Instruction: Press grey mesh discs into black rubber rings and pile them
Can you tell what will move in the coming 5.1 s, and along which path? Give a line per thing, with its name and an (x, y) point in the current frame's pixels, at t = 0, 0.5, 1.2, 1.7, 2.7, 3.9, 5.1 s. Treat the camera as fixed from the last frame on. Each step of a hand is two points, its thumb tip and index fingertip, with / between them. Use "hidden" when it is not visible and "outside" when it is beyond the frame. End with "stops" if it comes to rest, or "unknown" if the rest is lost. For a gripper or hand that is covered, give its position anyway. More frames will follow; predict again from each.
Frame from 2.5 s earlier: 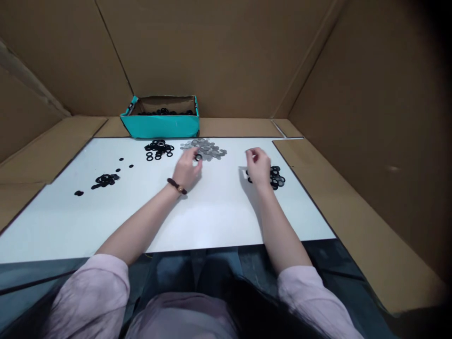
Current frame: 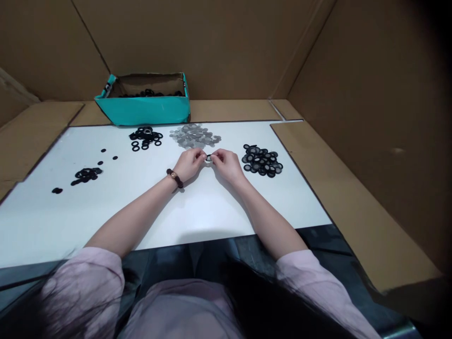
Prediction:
black rubber ring: (208, 157) (208, 162) (206, 163) (206, 160) (206, 164) (205, 166) (209, 163)
left hand: (204, 156)/(205, 161) (206, 160)/(207, 163) stops
right hand: (211, 157)/(210, 161) (208, 162)/(211, 168) (207, 162)/(212, 169) (206, 158)/(214, 166) (204, 158)/(213, 168) (202, 161)/(213, 170) (204, 155)/(214, 167)

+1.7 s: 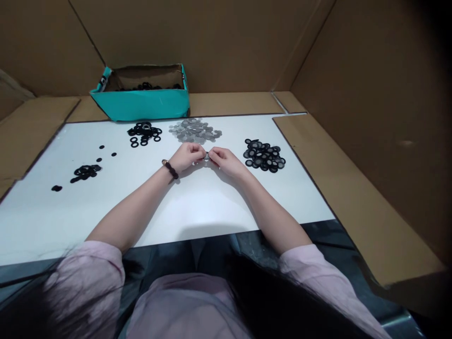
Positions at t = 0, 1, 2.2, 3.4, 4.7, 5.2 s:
right hand: (207, 153)/(214, 161) (204, 153)/(214, 163) (202, 156)/(214, 165) (204, 150)/(215, 162) (209, 156)/(214, 161) (209, 153)/(210, 153)

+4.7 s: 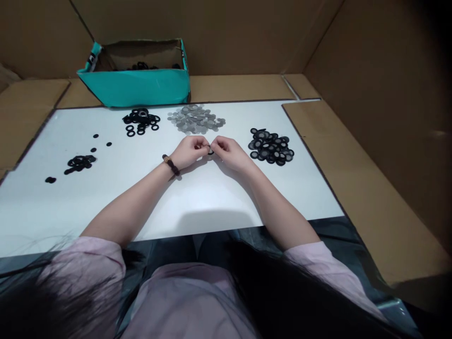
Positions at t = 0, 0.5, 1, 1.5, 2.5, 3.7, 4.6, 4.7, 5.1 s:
black rubber ring: (210, 150) (210, 144) (211, 145) (209, 143) (214, 143) (211, 139) (212, 146) stops
grey mesh disc: (210, 151) (210, 145) (211, 146) (209, 144) (214, 143) (211, 140) (212, 146) stops
left hand: (209, 151)/(207, 154) (210, 146)/(206, 149) (209, 145)/(205, 148) (208, 145)/(206, 147) (210, 144)/(209, 147) (208, 141)/(206, 143) (213, 150)/(211, 152) (212, 148)/(209, 151) (211, 149)/(208, 152)
right hand: (211, 147)/(216, 153) (211, 144)/(212, 144) (213, 144)/(214, 145) (209, 144)/(209, 140) unknown

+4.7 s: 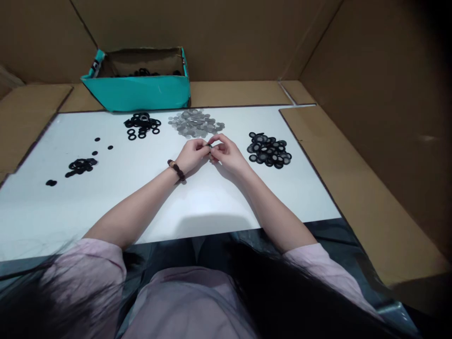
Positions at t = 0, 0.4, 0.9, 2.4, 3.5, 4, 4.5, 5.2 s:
black rubber ring: (132, 137) (132, 137) (132, 137) hidden (207, 142) (209, 143) (209, 145) (201, 147)
grey mesh disc: hidden hidden hidden hidden hidden hidden (188, 131) (199, 148)
left hand: (211, 151)/(208, 154) (211, 152)/(207, 155) (212, 156)/(208, 158) (134, 139)/(134, 134) (185, 131)/(187, 130) (184, 131)/(187, 130) (188, 132)/(191, 134) (199, 150)/(199, 147)

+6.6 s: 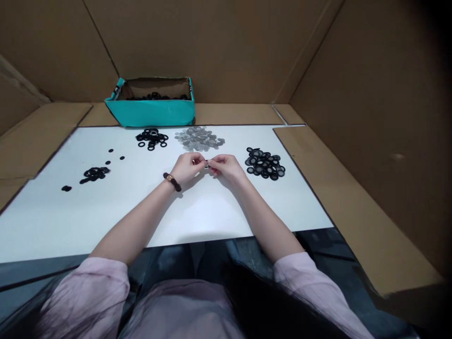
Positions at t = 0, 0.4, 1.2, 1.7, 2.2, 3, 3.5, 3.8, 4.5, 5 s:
left hand: (205, 163)/(204, 167) (203, 161)/(201, 165) (205, 165)/(199, 168) (207, 173)/(196, 173) (203, 169)/(200, 170) (205, 160)/(202, 161) (206, 159)/(202, 161) (208, 158)/(203, 161) (207, 168)/(206, 169) (210, 168)/(207, 169)
right hand: (204, 161)/(210, 164) (203, 160)/(208, 167) (202, 159)/(210, 169) (201, 162)/(210, 172) (201, 162)/(212, 171) (205, 159)/(207, 159) (207, 160)/(204, 155) (207, 158)/(208, 154) (209, 164)/(201, 164) (210, 164)/(204, 162)

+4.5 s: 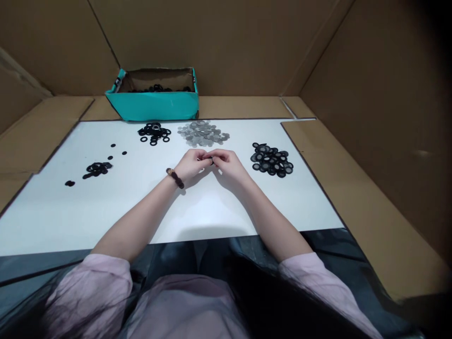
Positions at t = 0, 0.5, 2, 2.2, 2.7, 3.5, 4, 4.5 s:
black rubber ring: (211, 159) (212, 161) (212, 158) (213, 158) (213, 160) (211, 159) (254, 148) (281, 158)
grey mesh disc: (211, 159) (212, 161) (212, 158) (213, 158) (213, 160) (211, 159) (254, 148) (281, 158)
left hand: (211, 164)/(210, 165) (214, 164)/(211, 165) (212, 161)/(207, 164) (212, 161)/(208, 163) (213, 161)/(211, 163) (212, 162)/(212, 164) (183, 142)/(183, 144) (146, 137)/(142, 140)
right hand: (213, 159)/(204, 160) (213, 160)/(207, 157) (212, 158)/(208, 157) (213, 159)/(207, 156) (214, 160)/(207, 157) (216, 161)/(208, 157) (255, 152)/(249, 153) (281, 158)/(277, 157)

